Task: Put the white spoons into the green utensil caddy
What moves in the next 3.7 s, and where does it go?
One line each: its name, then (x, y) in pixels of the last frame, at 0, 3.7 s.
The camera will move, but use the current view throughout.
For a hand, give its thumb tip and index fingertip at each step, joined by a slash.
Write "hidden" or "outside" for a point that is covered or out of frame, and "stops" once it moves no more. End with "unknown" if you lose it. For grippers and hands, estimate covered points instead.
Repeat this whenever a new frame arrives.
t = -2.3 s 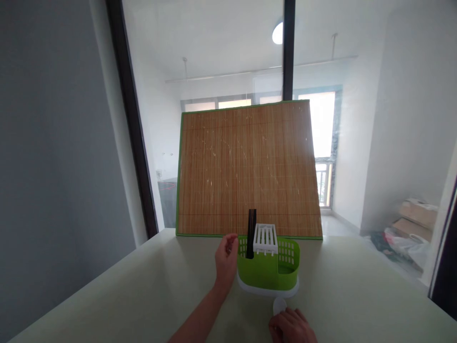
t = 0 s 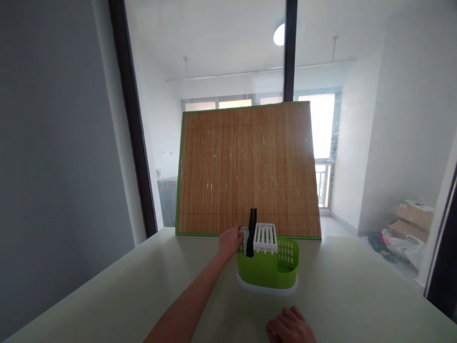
left hand: (242, 233)/(241, 230) (281, 313)/(282, 298)
right hand: (274, 321)/(273, 333) (293, 309)/(289, 298)

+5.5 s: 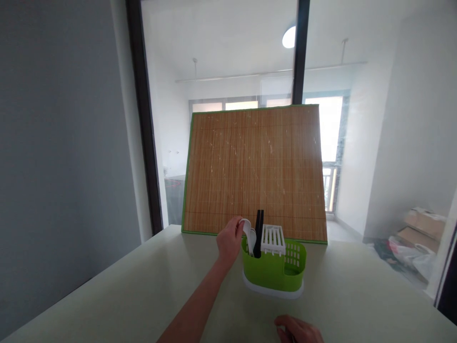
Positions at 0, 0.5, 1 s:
white plastic spoon: (249, 233) (249, 240) (249, 243)
left hand: (242, 223)/(242, 222) (247, 242)/(245, 236) (276, 342)/outside

